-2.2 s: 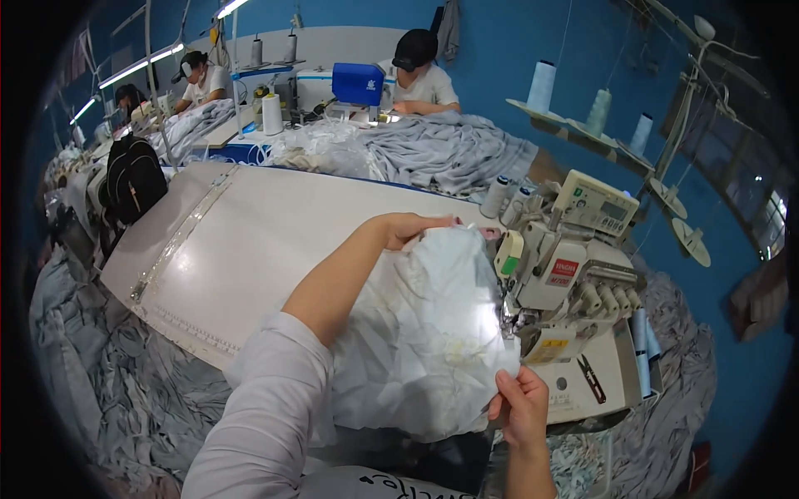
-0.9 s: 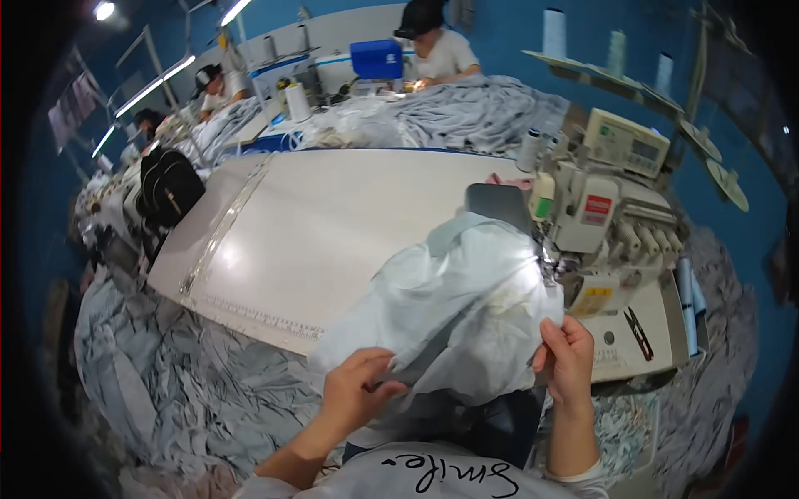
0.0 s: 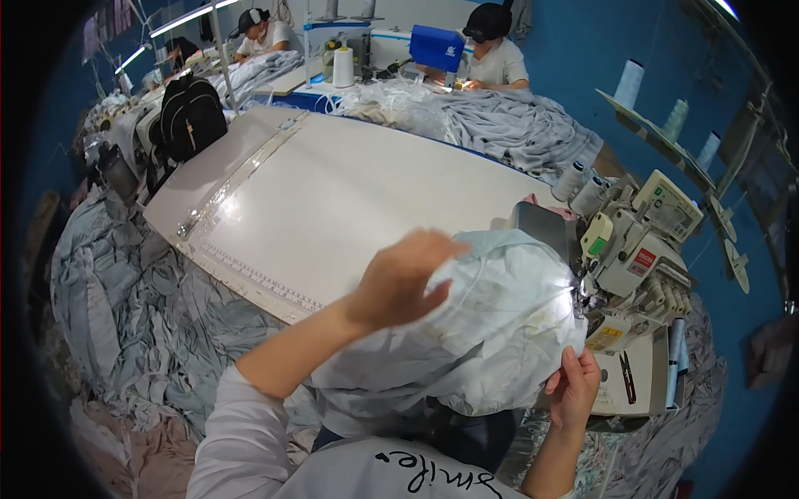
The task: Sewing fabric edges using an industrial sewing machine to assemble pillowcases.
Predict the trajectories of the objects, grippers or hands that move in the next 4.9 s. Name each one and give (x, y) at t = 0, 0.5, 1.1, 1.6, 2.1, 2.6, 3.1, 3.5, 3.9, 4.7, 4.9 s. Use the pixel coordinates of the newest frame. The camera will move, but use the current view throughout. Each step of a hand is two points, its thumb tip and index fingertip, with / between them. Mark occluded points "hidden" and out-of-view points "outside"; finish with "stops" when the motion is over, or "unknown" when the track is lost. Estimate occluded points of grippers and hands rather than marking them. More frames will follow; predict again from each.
pale blue-white pillowcase: (474, 331) (443, 327) (445, 325) (443, 325) (472, 291) (471, 294) (455, 306) (458, 301) (462, 352) (462, 366) (484, 372)
red and black thread snips: (627, 378) (627, 378) (627, 378) (627, 378) (627, 378) (623, 372) (628, 376) (576, 308) (592, 342) (623, 385) (623, 385)
left hand: (448, 283)/(474, 252) (434, 227)/(455, 220) (437, 225)/(459, 216) (438, 228)/(460, 221) (539, 363)/(572, 339) (524, 334)/(565, 326) (519, 303)/(536, 293) (499, 308)/(535, 294) (476, 326)/(511, 296) (517, 314)/(529, 300) (549, 323)/(564, 305)
right hand: (571, 348)/(563, 351) (569, 348)/(562, 352) (570, 347)/(562, 353) (571, 349)/(562, 355) (479, 372)/(478, 366) (624, 387)/(635, 377) (626, 384)/(629, 371) (580, 335)/(598, 310) (600, 357)/(616, 340) (515, 351)/(560, 318) (565, 336)/(577, 316)

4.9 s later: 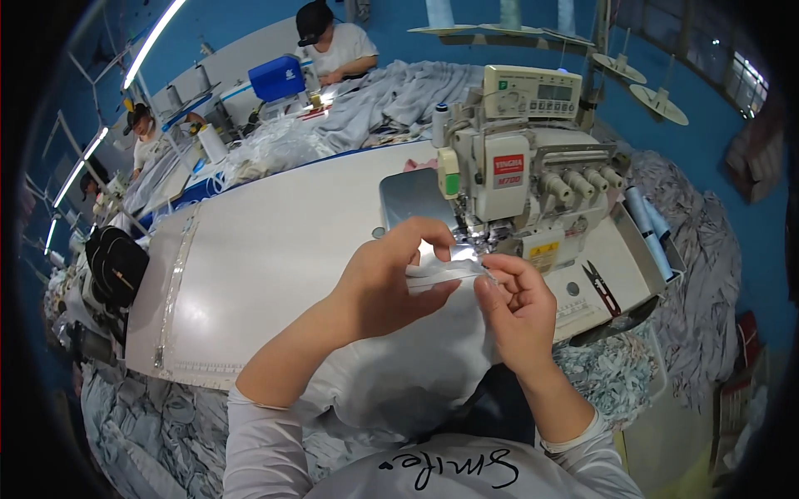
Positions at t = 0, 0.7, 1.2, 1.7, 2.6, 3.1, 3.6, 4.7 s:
pale blue-white pillowcase: (406, 362) (447, 360) (442, 349) (445, 345) (447, 350) (450, 342) (443, 335) (433, 300)
left hand: (450, 285)/(449, 261) (444, 315)/(471, 288) (426, 295)/(458, 273) (427, 299)/(462, 274) (427, 308)/(463, 290) (425, 306)/(457, 288) (424, 287)/(456, 269) (406, 349)/(400, 316)
right hand: (476, 287)/(482, 259) (502, 267)/(505, 269) (495, 273)/(495, 258) (494, 316)/(496, 307) (491, 309)/(493, 318) (491, 306)/(490, 313) (492, 303)/(492, 305) (490, 301)/(492, 304)

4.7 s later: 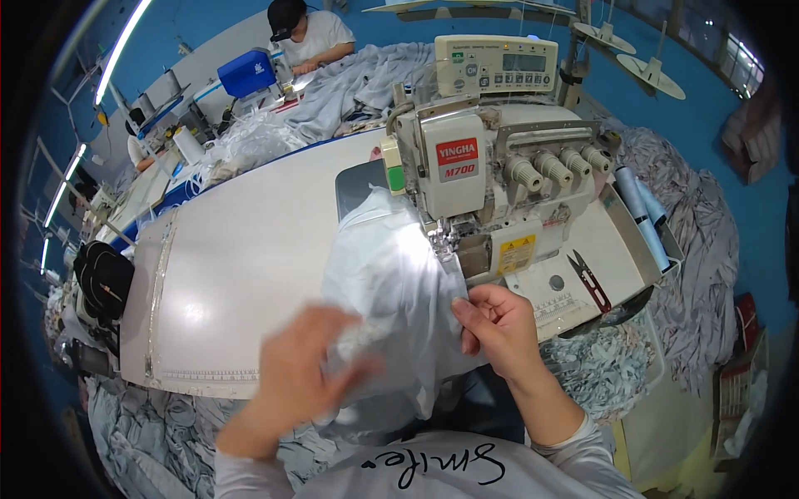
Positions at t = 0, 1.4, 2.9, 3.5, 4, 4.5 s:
pale blue-white pillowcase: (393, 306) (345, 295) (350, 315) (350, 276) (338, 297) (343, 299)
left hand: (364, 360)/(354, 326) (236, 180)/(232, 169) (237, 298)/(238, 291) (260, 287)/(239, 236) (190, 200)/(190, 189) (287, 349)/(279, 329)

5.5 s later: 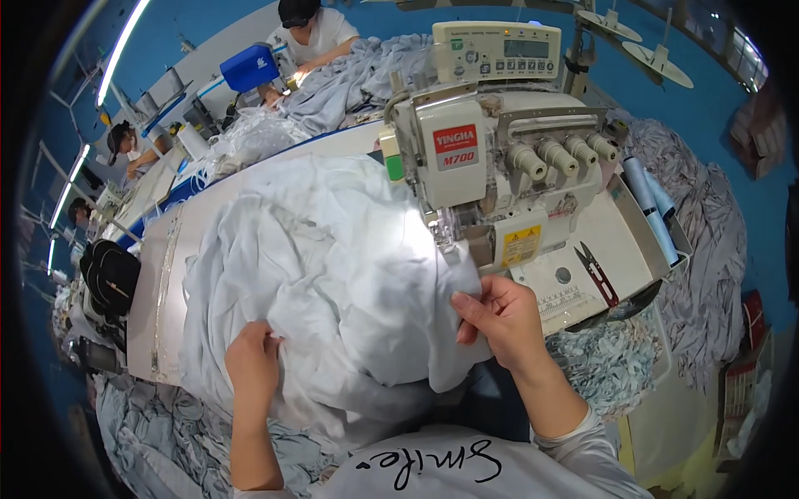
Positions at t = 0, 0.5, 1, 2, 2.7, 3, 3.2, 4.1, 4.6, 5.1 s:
pale blue-white pillowcase: (331, 287) (310, 299) (334, 301) (341, 294) (311, 276) (310, 259) (306, 247) (320, 271) (329, 281) (301, 281)
left hand: (276, 340)/(267, 326) (138, 170)/(142, 175) (225, 283)/(224, 271) (222, 250)/(223, 244) (169, 127)/(165, 125) (165, 88)/(162, 86) (161, 61)/(159, 58) (322, 286)/(312, 271) (281, 195)/(271, 189) (445, 323)/(468, 283)
right hand: (455, 300)/(456, 301) (450, 302)/(452, 302) (454, 298)/(457, 300) (455, 297)/(457, 298) (454, 300)/(456, 297) (454, 301)/(460, 302) (456, 300)/(462, 303) (453, 301)/(456, 305) (452, 303)/(460, 305) (444, 362)/(458, 353)

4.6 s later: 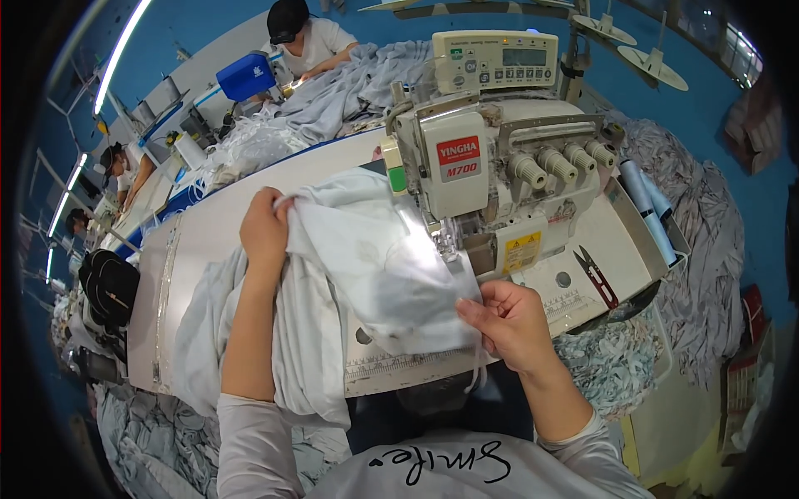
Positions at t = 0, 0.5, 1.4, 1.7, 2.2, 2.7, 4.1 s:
pale blue-white pillowcase: (337, 287) (310, 288) (325, 281) (317, 276) (293, 284) (268, 318) (298, 346)
red and black thread snips: (597, 278) (597, 278) (597, 278) (597, 278) (597, 278) (600, 258) hidden
left hand: (287, 202)/(277, 196) (453, 328)/(476, 288) (423, 327)/(446, 303) (414, 318)/(442, 291) (393, 269)/(420, 238) (362, 237)/(372, 221) (366, 240)/(363, 227)
right hand: (459, 308)/(466, 310) (452, 366)/(465, 357) (474, 306)/(482, 322) (466, 307)/(477, 290) (482, 292)/(487, 274) (605, 266)/(610, 259) (566, 273)/(582, 254)

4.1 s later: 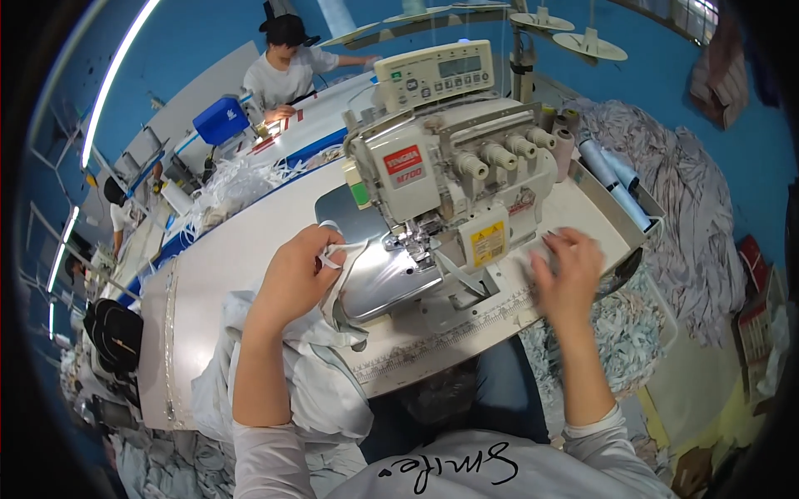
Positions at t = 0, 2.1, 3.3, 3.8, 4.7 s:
pale blue-white pillowcase: (293, 362) (404, 410) hidden hidden hidden
bunch of blue-green fabric: hidden (289, 498) (146, 459) (301, 451) (337, 436)
left hand: (341, 257)/(336, 245) (335, 400)/(332, 394) unknown
right hand: (535, 256)/(547, 235) (386, 400)/(360, 363) (304, 454)/(287, 449) (302, 439)/(294, 436) (234, 419)/(200, 406)

